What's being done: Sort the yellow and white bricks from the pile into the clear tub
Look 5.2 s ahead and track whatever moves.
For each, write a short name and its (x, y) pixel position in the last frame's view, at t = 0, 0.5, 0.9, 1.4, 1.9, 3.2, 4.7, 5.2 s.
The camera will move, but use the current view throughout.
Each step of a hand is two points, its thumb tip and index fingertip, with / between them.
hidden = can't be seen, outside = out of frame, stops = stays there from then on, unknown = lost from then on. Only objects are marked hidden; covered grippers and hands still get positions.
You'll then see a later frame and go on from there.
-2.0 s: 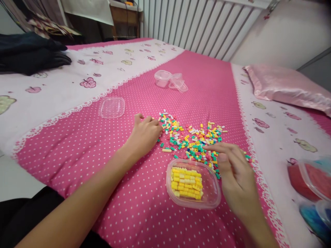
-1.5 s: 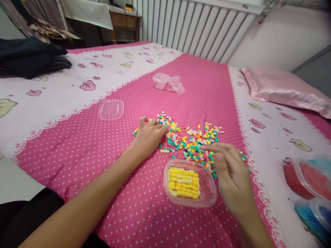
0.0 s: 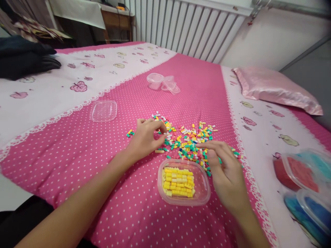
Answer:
white brick strip: (166, 134) (195, 154) (191, 155) (190, 158) (190, 161) (190, 158) (185, 152) (160, 137)
left hand: (163, 135)/(164, 135) (195, 157)/(193, 154) (187, 153)/(190, 153) (187, 158)/(187, 160) (188, 161)/(187, 166) (191, 162)/(189, 158) (184, 153)/(181, 153) (162, 138)/(158, 138)
right hand: (208, 150)/(197, 148) (196, 156)/(195, 155) (194, 158)/(193, 156) (192, 160)/(194, 164) (193, 160)/(194, 166) (194, 161)/(198, 152) (204, 156)/(213, 142) (197, 157)/(194, 156)

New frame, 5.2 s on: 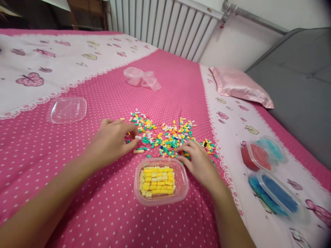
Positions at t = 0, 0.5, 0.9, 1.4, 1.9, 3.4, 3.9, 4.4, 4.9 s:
white brick strip: (138, 138) (141, 142) (149, 144) (150, 144) (161, 148) (170, 157) (169, 156) (170, 157) (170, 159)
small white brick: hidden hidden hidden hidden (177, 148) (175, 157) (174, 155) hidden hidden
left hand: (140, 139)/(136, 140) (144, 143)/(141, 142) (149, 146)/(148, 147) (151, 146)/(149, 146) (162, 150)/(160, 152) (171, 158)/(166, 159) (170, 157)/(165, 159) (172, 160)/(170, 158) (173, 160)/(169, 161)
right hand: (178, 155)/(174, 154) (184, 150)/(181, 148) (182, 149)/(181, 150) (178, 152)/(179, 155) (178, 148)/(176, 148) (173, 157)/(182, 155) (173, 155)/(173, 154) (173, 158)/(175, 156) (173, 159)/(174, 157)

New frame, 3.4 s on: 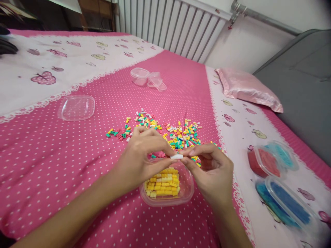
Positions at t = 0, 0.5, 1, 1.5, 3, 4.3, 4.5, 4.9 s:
right hand: (180, 157)/(190, 156) (180, 156)/(180, 155) (180, 159)/(182, 157) (180, 159)/(182, 158) stops

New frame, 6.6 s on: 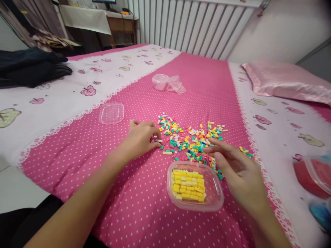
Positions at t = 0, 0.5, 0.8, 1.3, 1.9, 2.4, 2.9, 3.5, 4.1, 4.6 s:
small white brick: hidden hidden hidden (184, 148) (201, 162) (205, 155) (205, 156) (205, 159) (204, 160) (204, 161)
left hand: (161, 144)/(159, 140) (176, 154)/(174, 157) (171, 148)/(172, 150) (180, 148)/(182, 149) (201, 160)/(196, 160) (159, 145)/(164, 147) (169, 141)/(167, 142) (195, 157)/(196, 157) (198, 160)/(198, 159) (199, 162)/(199, 161)
right hand: (213, 153)/(209, 140) (213, 151)/(204, 143) (214, 151)/(204, 143) (211, 153)/(203, 145) (202, 159)/(199, 159) (207, 156)/(207, 155) (208, 157)/(208, 155) (205, 160)/(214, 151) (205, 160)/(213, 154) (205, 162)/(210, 155)

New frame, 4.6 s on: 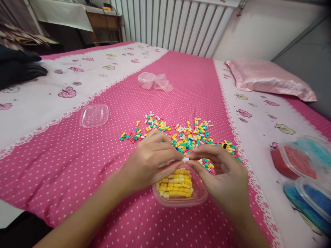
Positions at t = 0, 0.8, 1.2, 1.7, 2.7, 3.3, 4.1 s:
left hand: (182, 161)/(182, 160) (155, 135)/(152, 136) (163, 137)/(163, 140) (162, 136)/(162, 140) (164, 138)/(165, 138) (179, 169)/(179, 166) (153, 191)/(166, 165)
right hand: (189, 160)/(192, 153) (200, 147)/(193, 142) (202, 145)/(195, 141) (214, 141)/(208, 136) (207, 155)/(205, 156) (192, 161)/(190, 160) (165, 182)/(170, 191)

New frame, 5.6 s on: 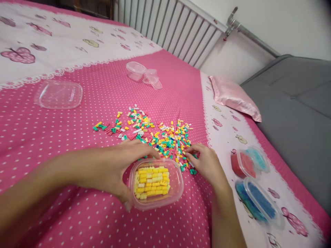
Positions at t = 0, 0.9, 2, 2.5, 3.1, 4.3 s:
pale yellow brick: (185, 152) (164, 167) (151, 187) (148, 187) (152, 185) hidden
left hand: (131, 206)/(157, 160) (155, 199)/(166, 164) (133, 212)/(141, 193) (135, 203)/(137, 193) (127, 213)/(144, 200) (125, 222)/(141, 201)
right hand: (187, 153)/(185, 154) (166, 168)/(169, 166) (157, 183)/(155, 193) (156, 180)/(154, 191) (163, 176)/(160, 181) (162, 183)/(159, 189)

